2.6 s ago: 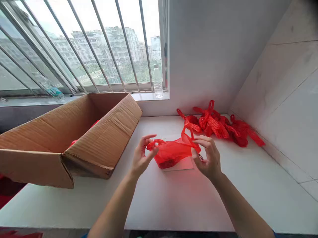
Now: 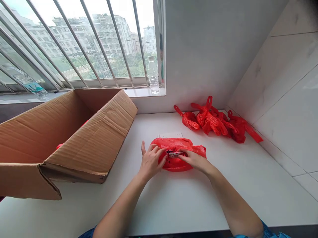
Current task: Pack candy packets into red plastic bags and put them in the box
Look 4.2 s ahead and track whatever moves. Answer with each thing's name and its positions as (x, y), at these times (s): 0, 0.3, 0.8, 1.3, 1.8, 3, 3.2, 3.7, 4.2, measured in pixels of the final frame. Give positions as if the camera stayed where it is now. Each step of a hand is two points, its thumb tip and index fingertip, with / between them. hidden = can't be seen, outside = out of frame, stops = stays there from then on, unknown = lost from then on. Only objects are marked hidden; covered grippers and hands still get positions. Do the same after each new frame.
dark red candy packet with white lettering: hidden hidden hidden hidden (168, 158) (172, 151) (171, 150) (171, 153) (173, 155)
left hand: (165, 156)/(167, 152) (166, 153)/(165, 157) (164, 154)/(164, 159) (164, 157)/(161, 161) (164, 167)/(162, 157) (165, 153)/(167, 152) (166, 153)/(166, 151) (167, 155)/(166, 159) (168, 157)/(167, 158)
right hand: (180, 154)/(177, 153) (177, 151)/(173, 154) (177, 150)/(173, 154) (182, 148)/(180, 147) (174, 155)/(169, 154) (175, 154)/(170, 151) (172, 153)/(168, 152) (174, 151)/(173, 153) (174, 151)/(171, 152)

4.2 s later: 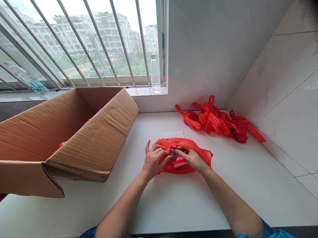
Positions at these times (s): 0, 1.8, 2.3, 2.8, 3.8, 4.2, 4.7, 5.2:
red plastic bag of candy: (180, 155) (180, 153) (182, 157) (179, 146) (176, 143) (174, 147) stops
left hand: (170, 156)/(168, 157) (166, 158)/(168, 149) (157, 170)/(151, 165) (140, 126)/(140, 125) (160, 122)/(163, 117) (178, 134)/(172, 125) (175, 129)/(175, 129) (173, 132)/(171, 129)
right hand: (175, 150)/(173, 151) (187, 149)/(184, 148) (213, 153)/(214, 148) (227, 113)/(224, 107) (186, 126)/(196, 103) (181, 122)/(171, 121) (181, 123)/(176, 120) (177, 132)/(178, 130)

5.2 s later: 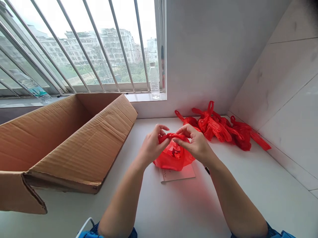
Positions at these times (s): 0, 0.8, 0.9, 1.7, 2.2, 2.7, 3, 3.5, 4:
red plastic bag of candy: (174, 154) (172, 154) (172, 157) (173, 163) (174, 164) (172, 164) (171, 161) (174, 163) (174, 162)
left hand: (171, 138)/(170, 135) (155, 131)/(154, 134) (154, 135)/(153, 138) (173, 159)/(174, 150) (173, 159)/(173, 151) (167, 152)/(166, 156) (160, 147)/(162, 149) (172, 161)/(173, 151) (170, 160)/(172, 157)
right hand: (175, 138)/(177, 136) (198, 163)/(202, 175) (201, 168)/(205, 181) (173, 162)/(173, 144) (172, 162)/(172, 148) (173, 162)/(170, 147) (180, 156)/(175, 146) (171, 162)/(173, 148) (177, 167)/(175, 157)

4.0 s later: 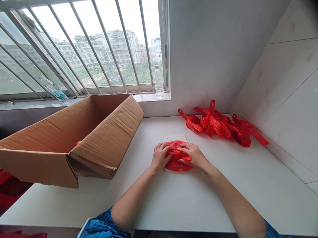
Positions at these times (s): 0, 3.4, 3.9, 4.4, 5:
red plastic bag of candy: (177, 156) (62, 149) stops
red plastic bag of candy: (194, 124) (194, 124) (194, 124) (194, 124) (175, 155)

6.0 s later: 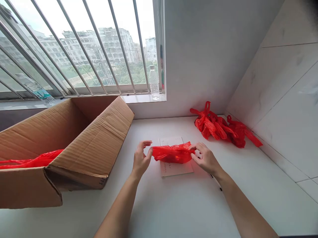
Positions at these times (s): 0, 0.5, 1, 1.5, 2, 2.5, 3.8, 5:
red plastic bag of candy: (172, 153) (175, 154) (177, 159) (178, 160) (175, 156) (171, 158) (177, 158) (175, 159)
left hand: (151, 147)/(151, 144) (154, 147)/(154, 149) (169, 161)/(174, 157) (169, 162)/(165, 162) (163, 161)/(169, 154) (157, 161)/(160, 164) (178, 166)/(176, 168) (169, 155)/(170, 164)
right hand: (192, 153)/(190, 151) (197, 146)/(197, 148) (183, 167)/(177, 167) (181, 176)/(179, 161) (178, 166)/(174, 153) (178, 159)/(175, 162) (177, 157)/(176, 162) (179, 156)/(179, 164)

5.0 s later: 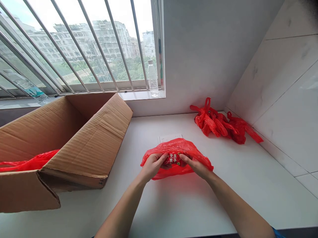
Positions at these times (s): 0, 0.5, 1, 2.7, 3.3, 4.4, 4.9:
red plastic bag of candy: (176, 157) (175, 156) (177, 156) (175, 156) (178, 153) (176, 157) (183, 152)
left hand: (169, 153)/(170, 163) (163, 156)/(163, 162) (167, 150)/(166, 159) (164, 159)/(164, 161) (169, 155)/(173, 148) (161, 166)/(149, 174) (136, 119)/(135, 116)
right hand: (180, 155)/(180, 162) (184, 153)/(181, 153) (185, 153)/(181, 152) (185, 154)/(181, 154) (184, 155)/(179, 158) (209, 163)/(211, 168) (233, 107)/(223, 110)

